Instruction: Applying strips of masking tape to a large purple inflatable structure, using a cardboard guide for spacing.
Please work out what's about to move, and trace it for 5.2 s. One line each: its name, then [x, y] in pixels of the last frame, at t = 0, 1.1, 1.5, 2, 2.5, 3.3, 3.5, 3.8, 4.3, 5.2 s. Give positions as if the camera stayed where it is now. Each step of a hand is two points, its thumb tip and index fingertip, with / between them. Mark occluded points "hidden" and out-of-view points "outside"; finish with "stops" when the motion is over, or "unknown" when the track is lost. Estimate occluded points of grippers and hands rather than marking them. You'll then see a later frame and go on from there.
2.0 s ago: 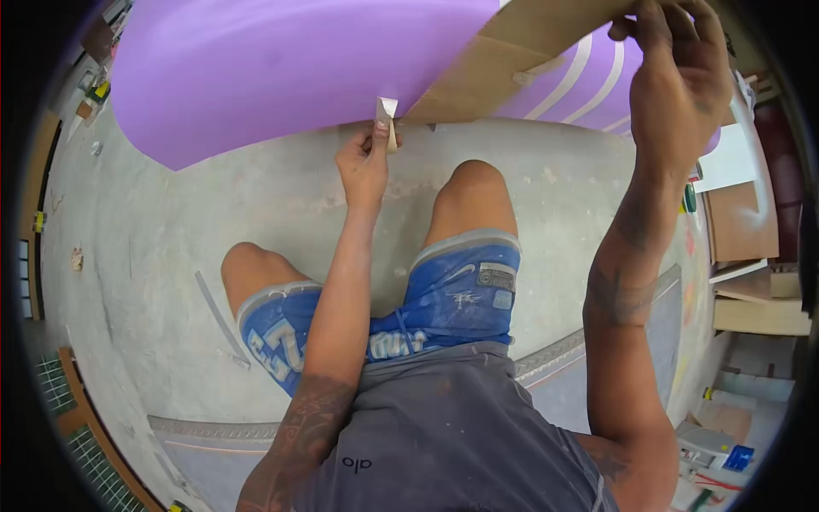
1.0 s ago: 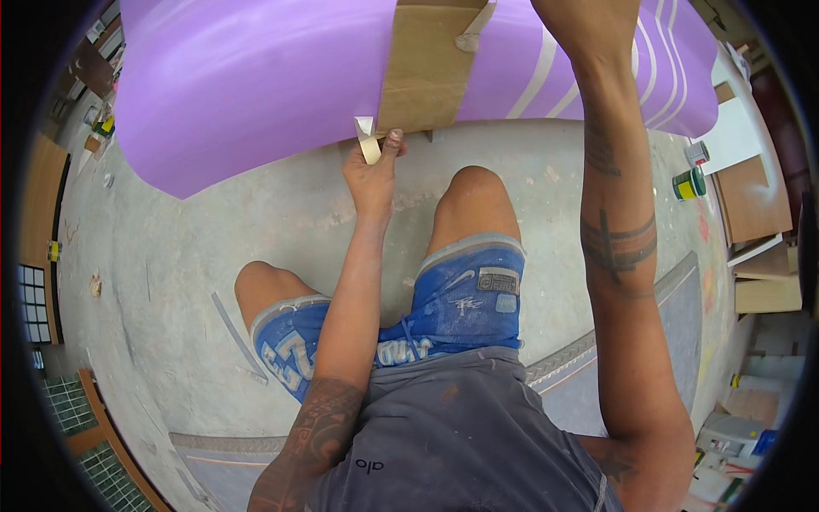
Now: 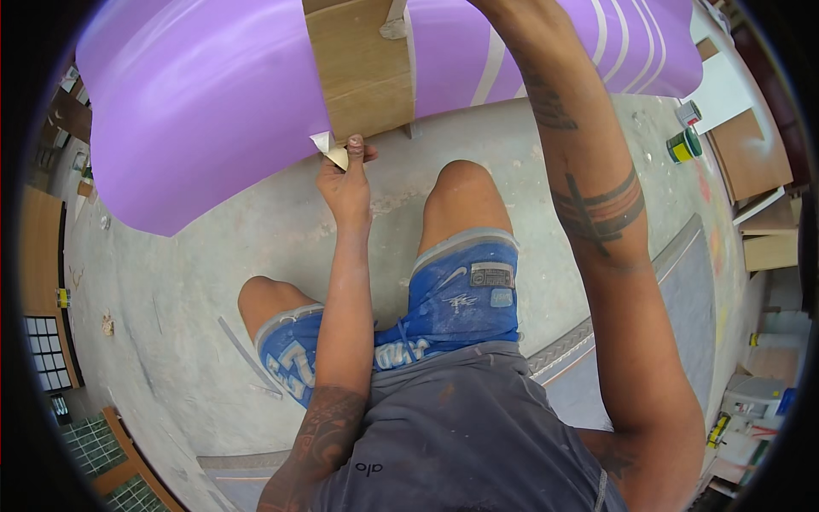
masking tape roll: [334, 155] [339, 160] [336, 160] [342, 157] [342, 155] [354, 153] [350, 151] [346, 150] [350, 152] [366, 161]
brown cardboard guide strip: [362, 54] [366, 50] [362, 50] [367, 45] [410, 48] [463, 267] stops
left hand: [356, 135]/[361, 141] [361, 136]/[364, 145] [346, 141]/[361, 148] [338, 151]/[356, 147] [337, 150]/[356, 148] [351, 150]/[367, 145] [348, 150]/[365, 145] [349, 145]/[365, 142] [350, 142]/[368, 141] [370, 151]/[387, 162]
right hand: outside [371, 102]/[413, 12] [371, 104]/[406, 12] [380, 101]/[403, 14] [436, 97]/[489, 16] [500, 238]/[503, 203] [420, 170]/[407, 138] [346, 134]/[323, 112] [343, 119]/[333, 109] [357, 121]/[354, 117]

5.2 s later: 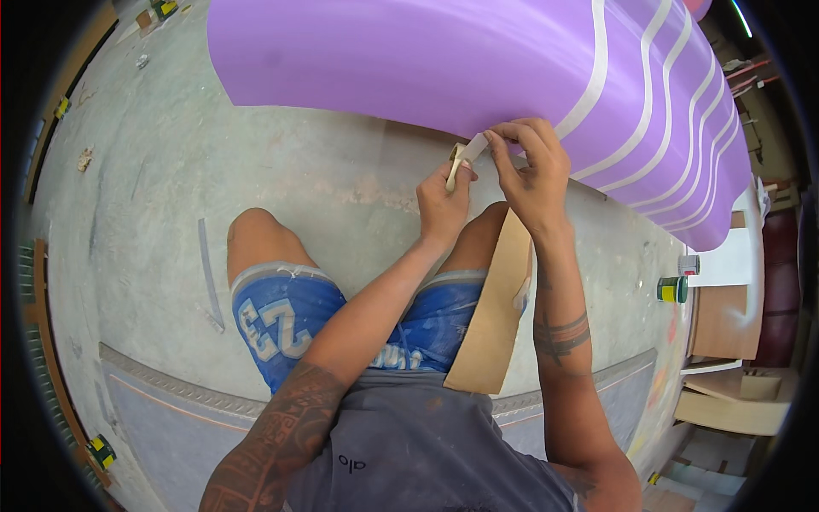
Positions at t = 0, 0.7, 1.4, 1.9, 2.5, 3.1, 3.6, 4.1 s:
left hand: [466, 162]/[471, 180] [465, 145]/[473, 169] [465, 143]/[474, 168] [465, 142]/[472, 168] [465, 144]/[473, 169] [464, 145]/[474, 170] [456, 144]/[468, 154] [450, 146]/[465, 151]
right hand: [494, 136]/[496, 131] [493, 129]/[498, 127] [495, 129]/[500, 126] [494, 129]/[498, 125] [490, 130]/[499, 128] [500, 124]/[519, 122] [485, 132]/[519, 115] [479, 134]/[515, 115]

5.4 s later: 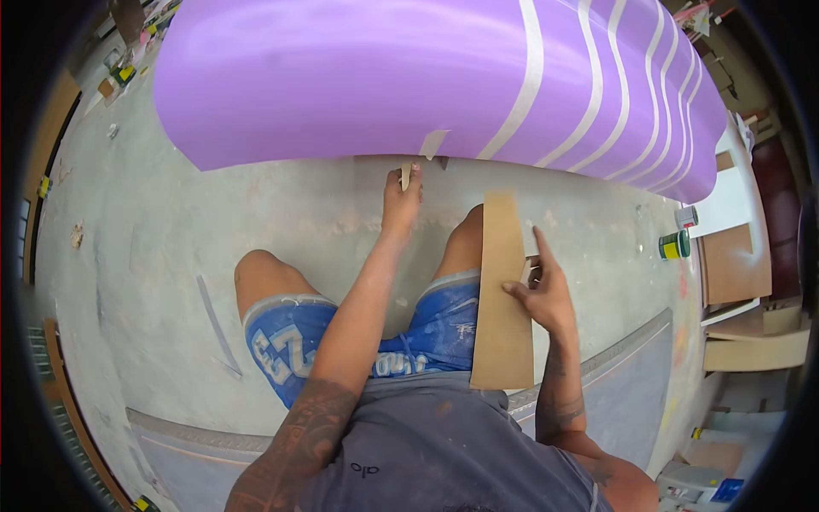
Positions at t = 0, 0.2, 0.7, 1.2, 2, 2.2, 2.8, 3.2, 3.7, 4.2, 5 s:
masking tape roll: [407, 177] [408, 175] [403, 168] [409, 164] [411, 164] [414, 168] [414, 203] [456, 217] [459, 245] [430, 245] [423, 258]
brown cardboard guide strip: [503, 294] [652, 193] [489, 98] [491, 114] [491, 109] [498, 107] [496, 286] [519, 276] stops
left hand: [416, 160]/[417, 173] [411, 153]/[414, 171] [419, 159]/[414, 167] [426, 150]/[420, 165] [424, 149]/[420, 165] [420, 152]/[418, 166] [415, 200]/[418, 201] [460, 235]/[456, 226] [443, 242]/[436, 217] [407, 220]/[414, 212] outside
right hand: [509, 290]/[535, 235] [596, 194]/[602, 166] [521, 78]/[528, 65] [520, 64]/[519, 50] [517, 63]/[516, 52] [531, 79]/[528, 70] [506, 281]/[521, 257] [464, 275]/[482, 235] [450, 290]/[458, 274] [423, 282]/[428, 274] [419, 274]/[418, 278]

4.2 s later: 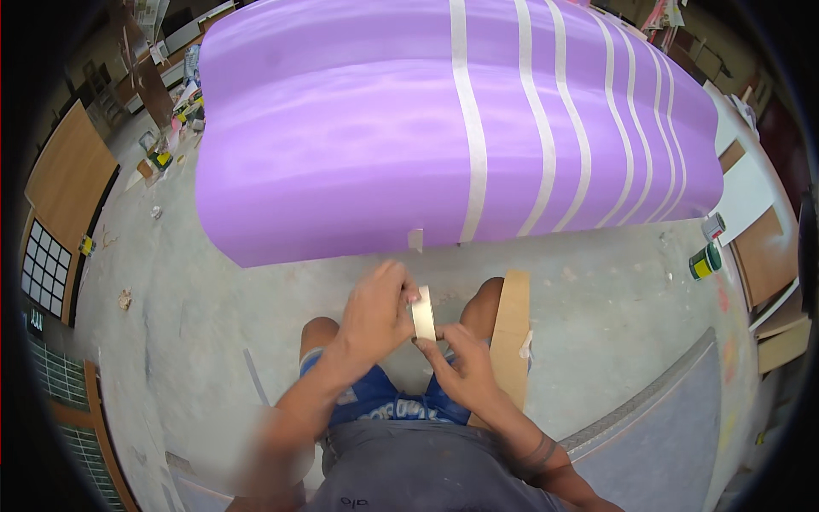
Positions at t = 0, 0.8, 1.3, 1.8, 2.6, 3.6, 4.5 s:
masking tape roll: [424, 316] [416, 326] [435, 326] [412, 258] [417, 254] [429, 262] [415, 257]
left hand: [404, 299]/[405, 293] [368, 48]/[373, 38] outside outside outside outside outside
right hand: [424, 345]/[428, 339] [413, 338]/[415, 341] [433, 350]/[431, 345] [402, 288]/[399, 282] [413, 281]/[412, 270] [423, 294]/[418, 285] [411, 282]/[407, 277]

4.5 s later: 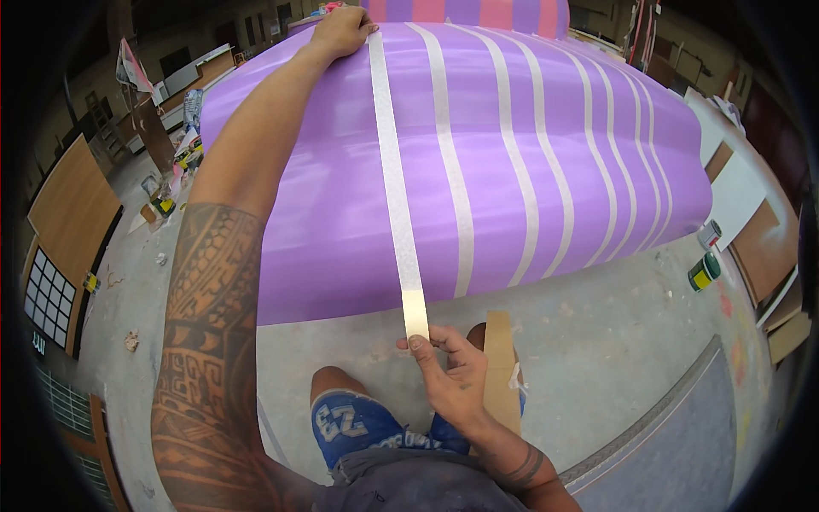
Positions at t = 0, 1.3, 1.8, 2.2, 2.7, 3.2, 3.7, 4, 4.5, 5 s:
masking tape roll: [416, 319] [420, 315] [438, 307] [431, 318] [428, 317] [429, 319] [433, 327] [426, 326] [418, 327] [427, 323]
brown cardboard guide strip: [502, 369] [502, 369] [502, 369] [495, 374] [664, 154] [423, 17] [421, 20] [412, 28] [408, 20] [420, 12]
left hand: [378, 28]/[366, 26] [391, 120]/[364, 156] [441, 332]/[440, 331] [445, 342]/[437, 342] [441, 343]/[436, 342] [436, 348]/[433, 344] [437, 357]/[434, 350] [438, 352]/[432, 351] stops
right hand: [413, 341]/[409, 336] [428, 335]/[424, 323] [459, 358]/[458, 332] [494, 386]/[520, 349] [637, 197]/[637, 174] outside [417, 7]/[424, 12] [415, 9]/[422, 15] outside/[432, 1] outside/[419, 1]

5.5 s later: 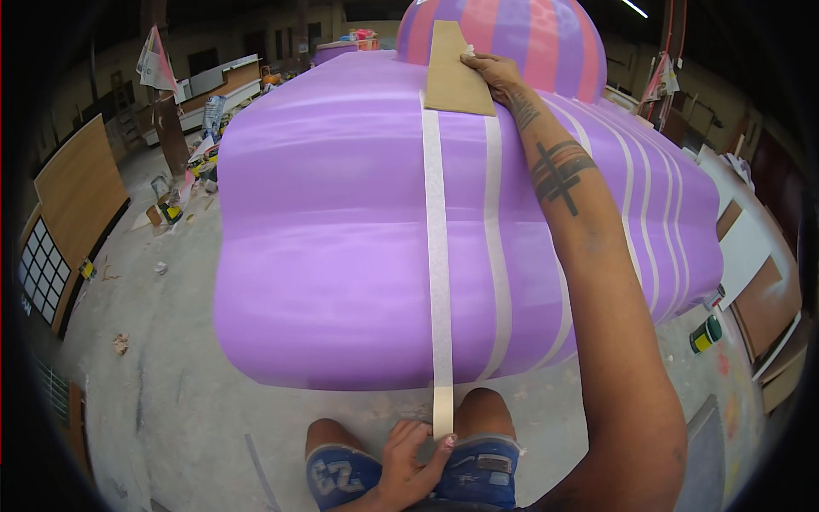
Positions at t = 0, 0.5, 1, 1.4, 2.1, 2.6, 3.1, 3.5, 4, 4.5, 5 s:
brown cardboard guide strip: [454, 72] [457, 71] [459, 73] [463, 87] [462, 89] [452, 87] [459, 89] stops
left hand: [450, 439]/[441, 436] [451, 440]/[444, 436] [455, 440]/[452, 433] [462, 436]/[456, 429] [458, 434]/[455, 427] [454, 434]/[451, 428] [455, 436]/[450, 433] [456, 444]/[449, 441] [442, 445]/[446, 438] [440, 426]/[434, 429] [413, 81]/[409, 76]
right hand: [463, 54]/[466, 56] [463, 56]/[466, 57] [463, 57]/[466, 60] [470, 70]/[480, 72] [494, 114]/[485, 97] [492, 105]/[482, 90] [508, 95]/[499, 86] [485, 163]/[483, 164] [460, 314]/[448, 330] [431, 366]/[426, 365] [427, 362]/[423, 373]

